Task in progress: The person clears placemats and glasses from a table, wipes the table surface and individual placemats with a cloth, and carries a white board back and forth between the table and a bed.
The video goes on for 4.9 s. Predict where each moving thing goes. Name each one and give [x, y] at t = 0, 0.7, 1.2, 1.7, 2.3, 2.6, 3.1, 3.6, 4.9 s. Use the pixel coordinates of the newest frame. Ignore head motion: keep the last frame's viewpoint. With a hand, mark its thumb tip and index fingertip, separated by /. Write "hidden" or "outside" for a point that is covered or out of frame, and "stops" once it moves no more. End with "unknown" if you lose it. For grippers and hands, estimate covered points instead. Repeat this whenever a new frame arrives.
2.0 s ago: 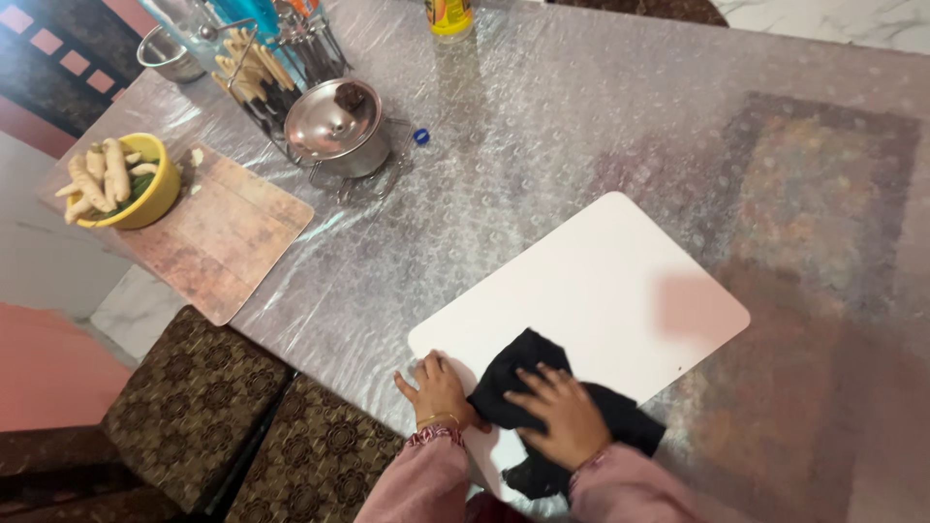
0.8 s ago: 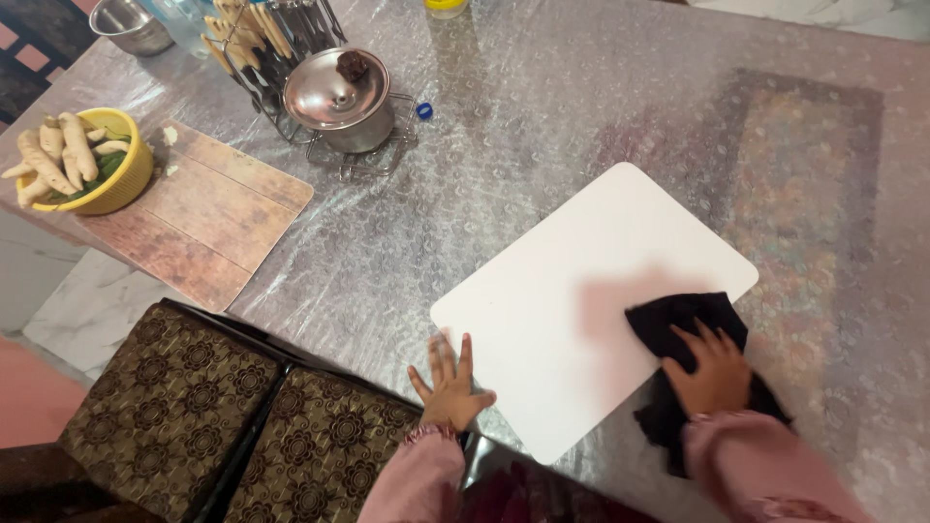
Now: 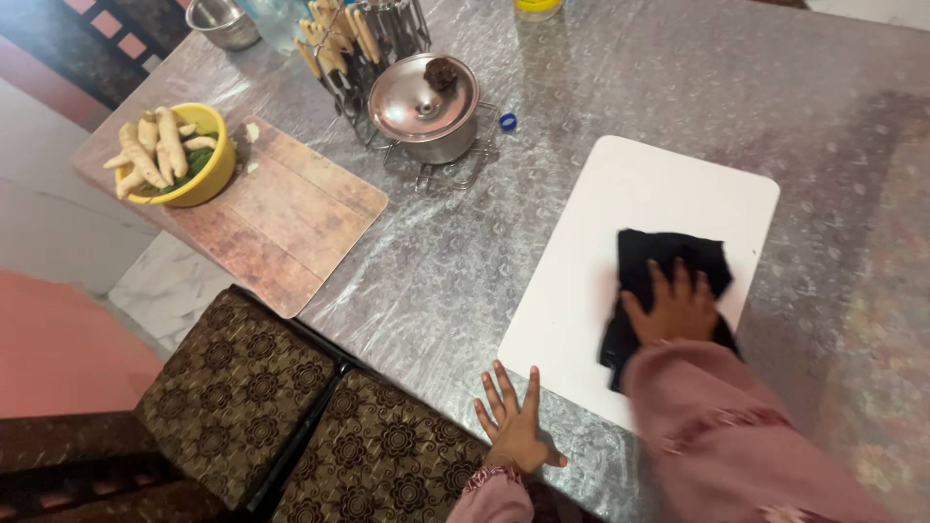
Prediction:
wood-print placemat with white back: [639, 291] [628, 295] [682, 356] [725, 405] [730, 393] [720, 365] [719, 365] [731, 384] [700, 380]
black cloth: [668, 298] [656, 259] [742, 370] [715, 439] [800, 519] [767, 392] [759, 275] [719, 396] outside
left hand: [561, 466]/[526, 366] [557, 477]/[518, 371] [555, 478]/[518, 370] [541, 451]/[551, 406] [610, 462]/[569, 401] [629, 464]/[571, 389] [609, 438]/[573, 388] [634, 435]/[598, 365] [613, 348]/[592, 292]
right hand: [625, 294]/[655, 261] [617, 259]/[628, 226] [690, 360]/[709, 325] [668, 412]/[680, 387] outside/[735, 480] [734, 362]/[764, 358] [706, 272]/[706, 246] [668, 408]/[660, 372] outside

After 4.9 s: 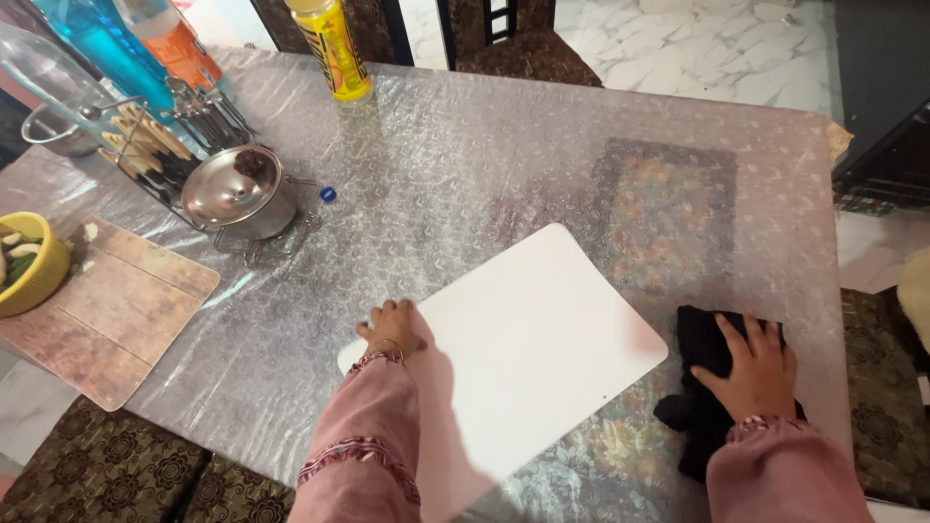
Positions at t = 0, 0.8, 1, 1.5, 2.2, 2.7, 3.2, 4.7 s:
wood-print placemat with white back: [501, 366] [476, 354] [479, 360] [477, 352] [511, 353] [508, 357] [494, 355] [506, 354]
black cloth: [724, 381] [743, 395] [727, 383] [653, 340] [513, 352] [403, 331] [617, 283] [419, 412]
left hand: [426, 355]/[405, 312] [410, 437]/[423, 420] [410, 448]/[422, 433] [357, 412]/[348, 396] [388, 406]/[344, 338] [379, 387]/[379, 338] [361, 393]/[366, 336] [374, 364]/[372, 337]
right hand: [697, 372]/[722, 320] [600, 426]/[601, 375] [655, 387]/[682, 347] [657, 345]/[663, 308] [494, 380]/[505, 329] [390, 345]/[392, 320] [602, 287]/[618, 257] [392, 442]/[390, 410]

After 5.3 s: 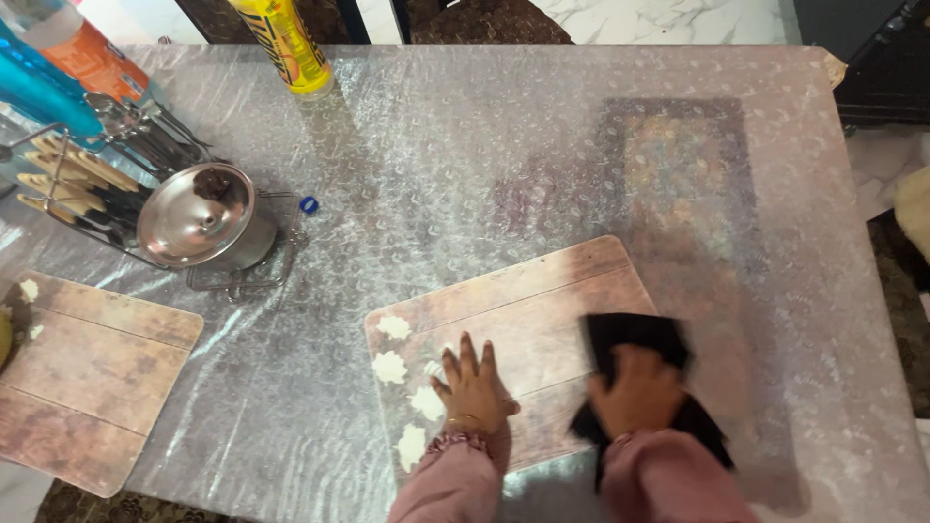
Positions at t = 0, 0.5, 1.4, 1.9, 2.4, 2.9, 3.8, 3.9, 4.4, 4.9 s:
wood-print placemat with white back: [516, 366] [512, 370] [502, 367] [496, 372] [536, 355] [528, 353] [571, 407] [643, 421] [832, 448] outside
black cloth: [642, 381] [605, 277] [582, 315] [627, 335] [425, 414] [723, 408] [696, 456] stops
left hand: [515, 411]/[486, 344] [508, 412]/[483, 338] [501, 411]/[474, 331] [475, 389]/[454, 341] [370, 414]/[370, 412] [407, 375]/[378, 364] [446, 464]/[444, 453] [521, 501]/[520, 487] [725, 477]/[696, 432] [895, 405]/[877, 337]
right hand: [595, 379]/[617, 352] [566, 275]/[573, 240] [557, 313]/[565, 288] [582, 324]/[616, 287] [384, 448]/[378, 388] [686, 396]/[721, 357] [722, 298]/[675, 307] [785, 274]/[702, 289] [915, 369]/[887, 315] outside

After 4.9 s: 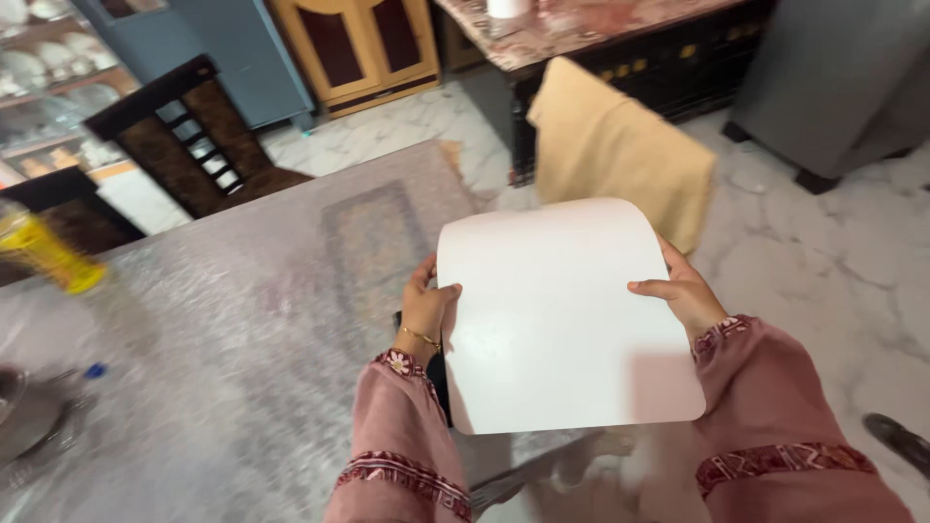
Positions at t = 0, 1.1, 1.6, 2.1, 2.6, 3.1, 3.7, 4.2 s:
wood-print placemat with white back: [564, 317] outside [870, 200] [780, 127] [717, 68] [694, 58] [654, 15] outside
left hand: [457, 290]/[440, 256] [804, 172]/[803, 135] [786, 180]/[772, 172] [711, 135]/[703, 131] [658, 76]/[656, 78] [644, 79]/[637, 79] [624, 27]/[612, 25] [575, 7]/outside
right hand: [632, 289]/[635, 239] outside outside [849, 134]/[865, 106] [769, 71]/[774, 58] [746, 47]/[744, 40] [697, 10]/[688, 10] outside

